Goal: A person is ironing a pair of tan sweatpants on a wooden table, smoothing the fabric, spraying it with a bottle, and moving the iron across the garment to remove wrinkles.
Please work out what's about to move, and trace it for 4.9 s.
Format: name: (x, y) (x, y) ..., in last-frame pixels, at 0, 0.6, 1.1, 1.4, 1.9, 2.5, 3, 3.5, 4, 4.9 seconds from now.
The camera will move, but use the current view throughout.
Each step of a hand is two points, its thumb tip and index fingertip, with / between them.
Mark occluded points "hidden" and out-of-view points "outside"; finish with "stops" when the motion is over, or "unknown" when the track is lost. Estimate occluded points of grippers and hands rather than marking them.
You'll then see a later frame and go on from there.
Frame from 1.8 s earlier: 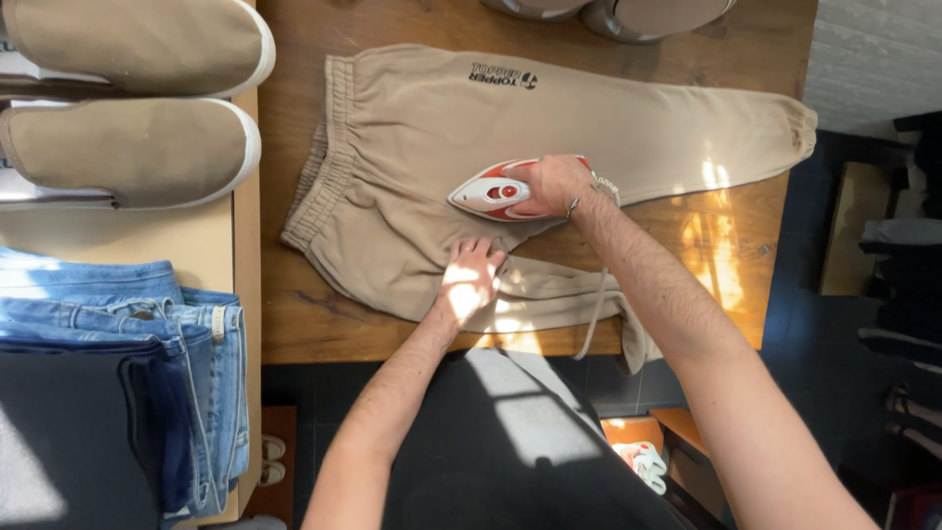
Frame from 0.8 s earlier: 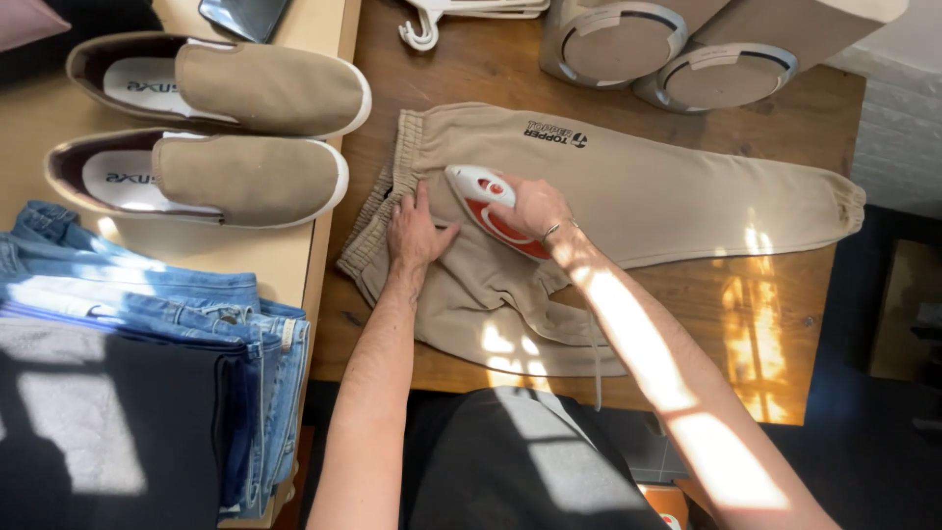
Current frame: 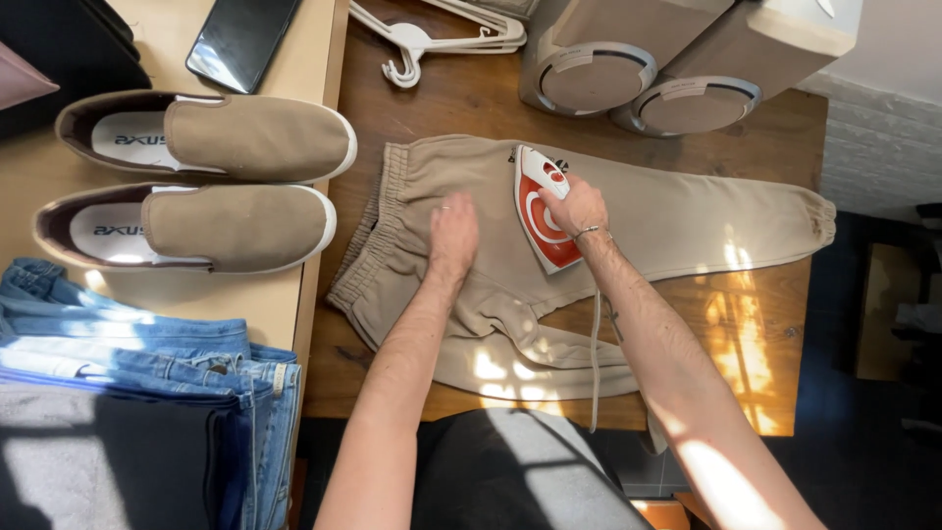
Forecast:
red and white iron: (546, 211) (572, 225) (539, 215) (555, 208) (629, 229) (586, 252) (660, 245) (718, 241) (772, 248) (828, 422)
left hand: (466, 216)/(466, 202) (499, 227)/(490, 172) (482, 215)/(468, 148) (480, 220)/(470, 148) (487, 218)/(477, 145) (500, 300)/(489, 243) (490, 306)/(488, 243) (490, 307)/(485, 244) stops
right hand: (536, 192)/(553, 185) (561, 215)/(578, 205) (528, 204)/(543, 187) (545, 193)/(562, 187) (621, 216)/(639, 210) (577, 263)/(577, 233) (657, 228)/(669, 223) (715, 227)/(723, 225) (777, 237)/(772, 240) (836, 426)/(841, 427)

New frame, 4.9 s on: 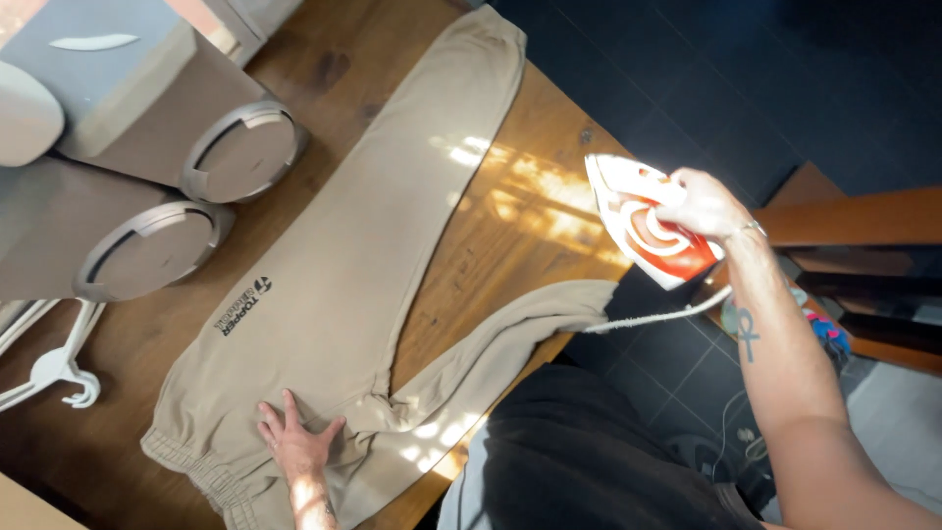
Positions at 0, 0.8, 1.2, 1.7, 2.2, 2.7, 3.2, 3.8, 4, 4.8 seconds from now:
red and white iron: (648, 218) (826, 127) (731, 100) (566, 155) (558, 165) (564, 160) (556, 173) stops
tan sweatpants: (361, 365) (361, 365) (361, 365) (364, 353) (370, 362) (360, 359) (342, 347) (336, 353) (338, 357) (312, 362)
left hand: (343, 420)/(282, 393) (339, 422)/(281, 396) (435, 376)/(412, 352) (417, 414)/(413, 386) (387, 401)/(392, 390) (372, 384)/(371, 386) (317, 373)/(308, 370) (294, 456)/(266, 445) (296, 457)/(261, 454) (382, 462)/(358, 447)
right hand: (656, 215)/(667, 202) (823, 151)/(855, 128) (723, 119)/(755, 86) (590, 143)/(588, 122) (566, 168)/(556, 148) (591, 145)/(584, 138) (560, 317)/(559, 299) (555, 336)/(550, 306) (546, 350)/(542, 300) (606, 314)/(617, 292)

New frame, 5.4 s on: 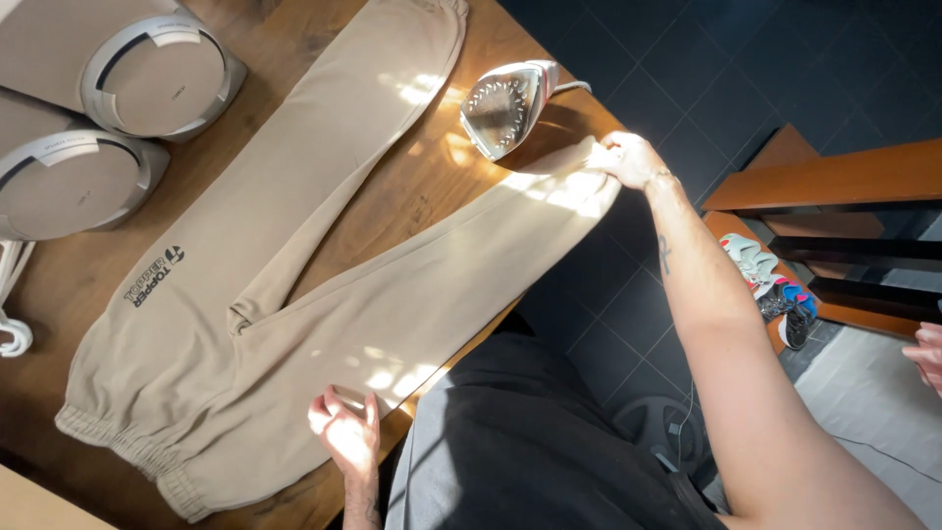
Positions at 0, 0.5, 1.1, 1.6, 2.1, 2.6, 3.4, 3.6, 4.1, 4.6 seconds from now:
red and white iron: (508, 109) (508, 109) (508, 109) (508, 109) (508, 109) (508, 109) (508, 109) (508, 109) (512, 102) (558, 38)
tan sweatpants: (262, 317) (291, 308) (304, 297) (302, 294) (295, 300) stops
left hand: (370, 398)/(327, 391) (403, 379)/(375, 366) (359, 427)/(353, 442) (276, 370)/(278, 354) (276, 373)/(248, 360) (279, 330)/(247, 319) (437, 358)/(435, 350) (447, 343)/(444, 336) (474, 320)/(470, 315) (471, 319)/(471, 317)
right hand: (599, 167)/(598, 156) (568, 142)/(592, 117) (483, 301)/(483, 250) (425, 357)/(396, 307) (448, 353)/(429, 281) (452, 352)/(429, 282) (469, 282)/(461, 262) (549, 145)/(552, 132) (524, 104)/(529, 86) (561, 63)/(570, 37)

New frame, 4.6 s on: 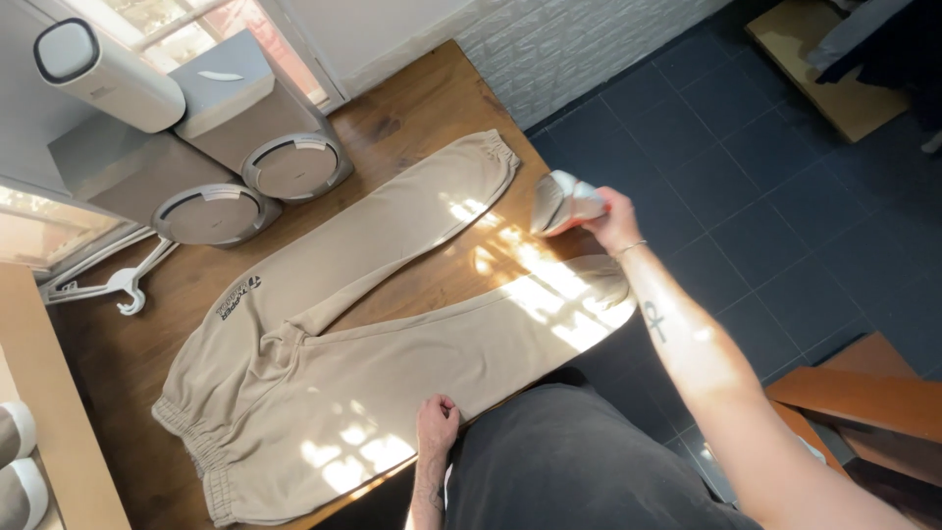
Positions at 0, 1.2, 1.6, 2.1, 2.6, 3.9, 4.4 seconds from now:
red and white iron: (565, 205) (677, 388) (573, 458) (485, 518) outside (306, 493) (292, 484)
left hand: (452, 410)/(453, 409) (452, 414)/(453, 412) (373, 494)/(372, 490) outside outside outside/(279, 529) (269, 500)/(265, 489)
right hand: (575, 222)/(585, 205) (689, 413)/(703, 383) (593, 464)/(597, 444) (529, 506)/(528, 491) outside (320, 513)/(334, 474) (298, 486)/(307, 449)

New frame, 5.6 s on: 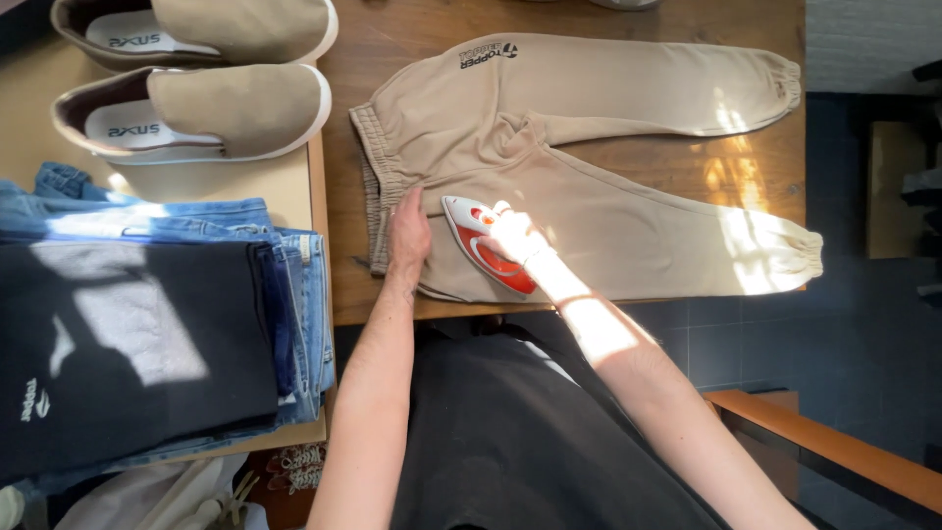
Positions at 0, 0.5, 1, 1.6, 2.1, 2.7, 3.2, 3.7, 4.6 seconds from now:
red and white iron: (490, 243) (508, 232) (547, 228) (536, 236) (508, 244) (520, 246) (544, 219) (573, 223) (533, 255)
left hand: (424, 217)/(422, 188) (434, 233)/(416, 184) (431, 232)/(413, 184) (426, 232)/(416, 189) (440, 275)/(417, 223) stops
right hand: (477, 242)/(488, 223) (501, 221)/(523, 205) (542, 214)/(562, 202) (530, 234)/(533, 211) (499, 248)/(506, 230) (515, 258)/(522, 246) (541, 213)/(549, 201) (570, 213)/(585, 207) (527, 259)/(530, 245)

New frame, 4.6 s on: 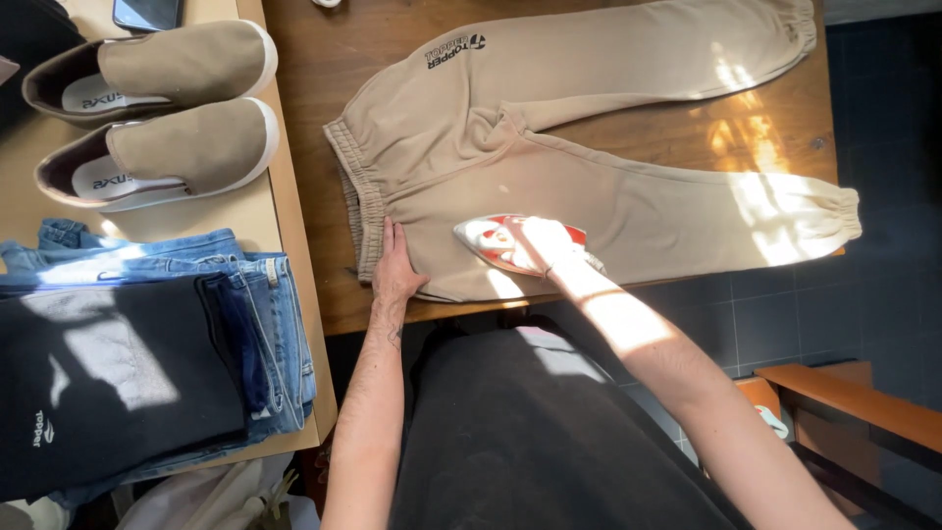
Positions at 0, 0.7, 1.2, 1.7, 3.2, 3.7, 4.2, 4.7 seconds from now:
red and white iron: (515, 244) (567, 238) (618, 215) (663, 227) (699, 224) (737, 202) (790, 213) (785, 216)
left hand: (427, 281)/(398, 225) (424, 282)/(397, 227) (422, 282)/(391, 224) (418, 279)/(388, 222) (553, 260)/(534, 193) (549, 261)/(522, 190) (518, 259)/(502, 210) (688, 258)/(659, 198)
right hand: (508, 249)/(513, 234) (553, 242)/(568, 224) (608, 209)/(621, 193) (655, 223)/(669, 208) (695, 237)/(687, 212) (739, 220)/(731, 189) (785, 228)/(778, 193) (773, 232)/(779, 206)

